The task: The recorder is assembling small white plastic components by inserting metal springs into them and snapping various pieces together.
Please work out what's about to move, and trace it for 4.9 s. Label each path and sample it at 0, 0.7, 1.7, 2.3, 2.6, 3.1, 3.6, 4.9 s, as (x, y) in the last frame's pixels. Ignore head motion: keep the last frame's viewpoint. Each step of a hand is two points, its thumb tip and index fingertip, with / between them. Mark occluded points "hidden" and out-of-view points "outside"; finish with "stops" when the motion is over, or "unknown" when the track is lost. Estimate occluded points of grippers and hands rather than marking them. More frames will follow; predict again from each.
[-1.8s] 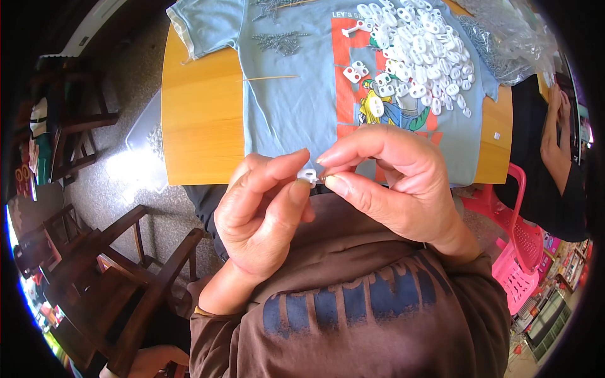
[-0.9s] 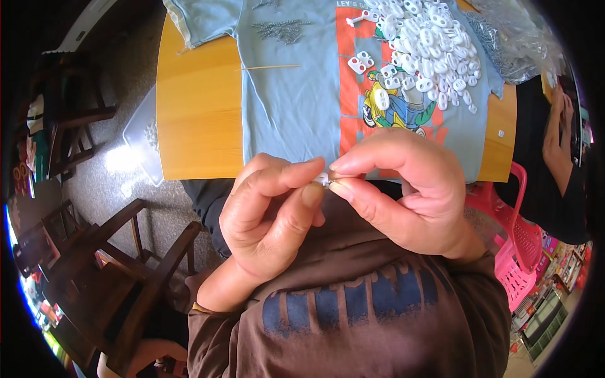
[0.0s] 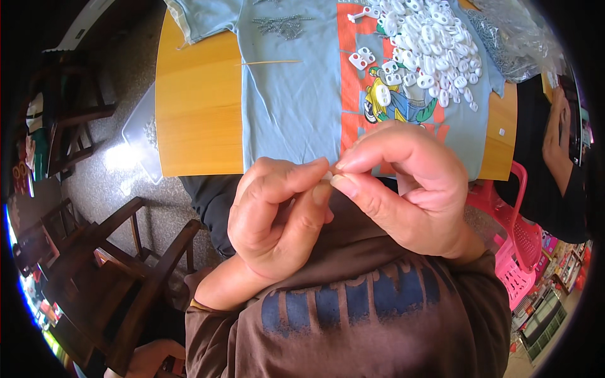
white two-hole cord lock plunger: (327, 177) (283, 165) (279, 181) (336, 186) (338, 186) (339, 180) (344, 187) (371, 220)
small metal spring: hidden hidden (292, 179) (355, 181) (355, 181) hidden hidden hidden
white oval cord lock housing: (383, 94) (383, 94) (376, 102) (377, 174) (377, 178) (361, 181) (363, 181) (376, 216)
left hand: (320, 188)/(319, 166) (284, 174)/(281, 157) (275, 189)/(268, 164) (331, 195)/(333, 166) (334, 193)/(337, 165) (341, 196)/(335, 168) (337, 204)/(330, 153) (354, 232)/(357, 195)
right hand: (348, 186)/(348, 163) (306, 167)/(304, 156) (381, 110)/(383, 95) (396, 173)/(360, 146) (394, 183)/(359, 151) (369, 193)/(351, 159) (372, 198)/(360, 159) (385, 232)/(370, 192)

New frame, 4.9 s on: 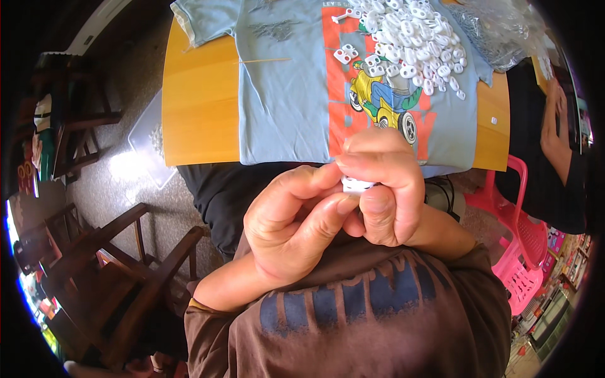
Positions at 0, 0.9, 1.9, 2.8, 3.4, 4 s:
white two-hole cord lock plunger: (354, 189) (305, 164) hidden hidden hidden hidden
white oval cord lock housing: (357, 182) (310, 158) hidden hidden hidden hidden
white two-hole cord lock plunger: (342, 57) (342, 57) (342, 57) (339, 58) (267, 104) (273, 105)
left hand: (342, 208)/(340, 167) (290, 171)/(288, 142) (120, 148)/(113, 137) (333, 72)/(334, 58) (257, 118)/(259, 105) (264, 118)/(266, 104)
right hand: (366, 195)/(348, 156) (318, 179)/(310, 128) (297, 167)/(284, 154) (300, 196)/(284, 184) (330, 113)/(322, 92) (305, 26)/(313, 22)

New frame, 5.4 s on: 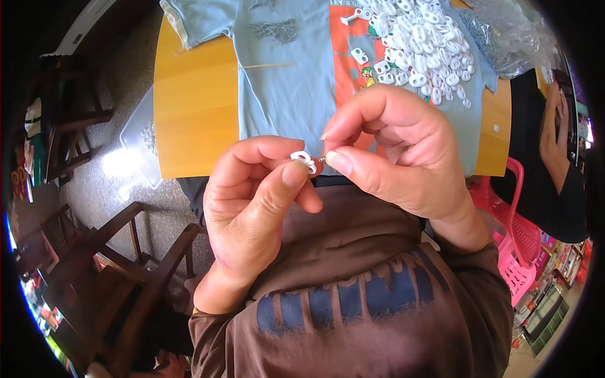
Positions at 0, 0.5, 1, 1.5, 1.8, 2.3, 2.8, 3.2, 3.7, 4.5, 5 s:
white two-hole cord lock plunger: (302, 161) (313, 165) (312, 165) (311, 165) (314, 166) (318, 164) (324, 167) (316, 164) (315, 170) (332, 169) (314, 160)
left hand: (293, 169)/(292, 147) (303, 178)/(301, 150) unknown
right hand: (340, 161)/(335, 136) (344, 171)/(336, 144) (344, 166)/(337, 141) (341, 167)/(337, 147) (342, 165)/(339, 155) (348, 168)/(346, 153) (345, 169)/(343, 154) (341, 174)/(341, 137) (341, 192)/(333, 151) (348, 169)/(340, 148) (331, 166)/(330, 143)

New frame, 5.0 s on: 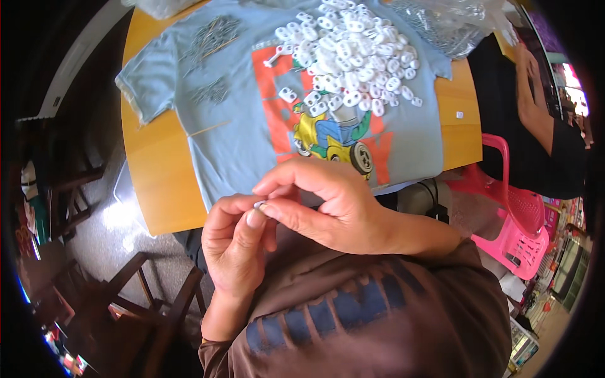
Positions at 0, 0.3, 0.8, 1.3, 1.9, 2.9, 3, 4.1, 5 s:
white two-hole cord lock plunger: (259, 205) (251, 204) (256, 202) (261, 205) (295, 190) (274, 203) (275, 204) (285, 202) (293, 205)
small metal spring: hidden (261, 203) (265, 202) (270, 203) (306, 190) (281, 200) (283, 200) (293, 199) hidden
white oval cord lock housing: (377, 108) (377, 108) (377, 105) (368, 127) (363, 135) (291, 201) (293, 198) (297, 195) (299, 200)
small white two-hole plastic piece: hidden hidden hidden (351, 129) (341, 139) stops
left hand: (254, 213)/(258, 204) (241, 204)/(246, 198) (245, 202)/(251, 196) (251, 203)/(257, 198) (281, 194)/(289, 184) (258, 207)/(264, 196) (259, 207)/(264, 197) (278, 207)/(274, 201) (288, 219)/(282, 182)
right hand: (271, 209)/(266, 190) (338, 141)/(344, 125) (380, 114)/(382, 102) (367, 133)/(373, 122) (370, 137)/(364, 120) (316, 199)/(306, 190) (318, 197)/(307, 186) (312, 198)/(302, 180) (317, 210)/(299, 179)

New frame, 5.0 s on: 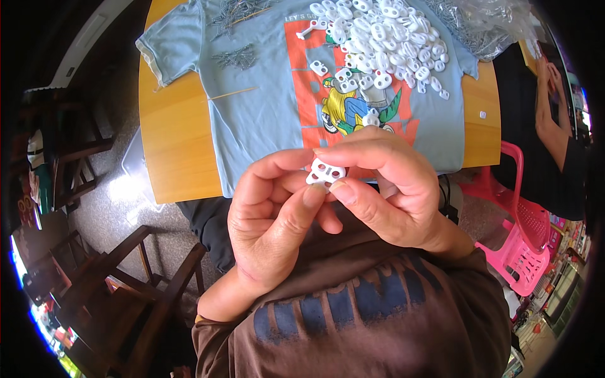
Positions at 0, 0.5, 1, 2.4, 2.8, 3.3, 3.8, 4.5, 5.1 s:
white two-hole cord lock plunger: (318, 179) (323, 186) (326, 189) (335, 198) (333, 203) (321, 189) (142, 196) hidden hidden
white oval cord lock housing: (328, 170) (327, 171) (326, 172) (333, 187) (330, 194) (322, 183) (142, 191) hidden hidden
left hand: (311, 193)/(308, 154) (313, 204)/(306, 153) (317, 206)/(306, 158) (323, 218)/(315, 178) (323, 221)/(315, 185) (316, 210)/(312, 175) (140, 204)/(135, 193) (187, 151)/(182, 127) (314, 84)/(315, 66)
right hand: (344, 186)/(329, 150) (332, 198)/(321, 155) (336, 202)/(318, 154) (339, 206)/(321, 164) (339, 213)/(317, 171) (329, 197)/(313, 163) (322, 175)/(313, 142) (322, 232)/(305, 226) (354, 217)/(343, 211)

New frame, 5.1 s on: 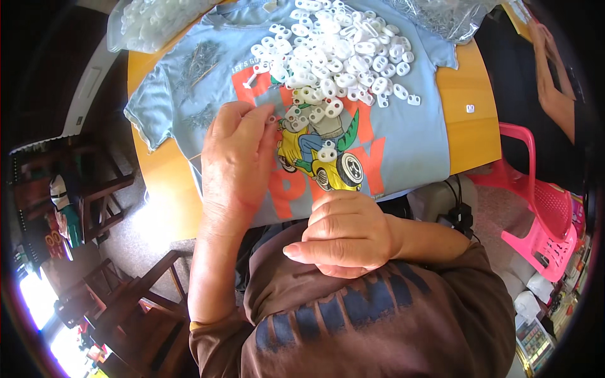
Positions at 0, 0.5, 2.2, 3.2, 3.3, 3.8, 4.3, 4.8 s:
white two-hole cord lock plunger: (271, 120) (260, 186) (252, 194) (228, 197) (227, 202) (233, 224) (238, 225) (247, 224)
small metal spring: hidden hidden hidden (230, 154) (233, 177) (243, 221) (248, 223) (246, 227)
left hand: (271, 127)/(268, 110) (249, 189)/(250, 178) (252, 198)/(245, 188) (227, 200)/(223, 180) (224, 206)/(222, 185) (232, 234)/(226, 211) (239, 236)/(230, 211) (246, 227)/(238, 217)
right hand: (314, 250)/(294, 249) (326, 193)/(304, 183) (245, 119)/(244, 117) (243, 152)/(238, 145) (246, 178)/(235, 164) (261, 221)/(245, 207) (265, 218)/(250, 214) (263, 218)/(247, 225)

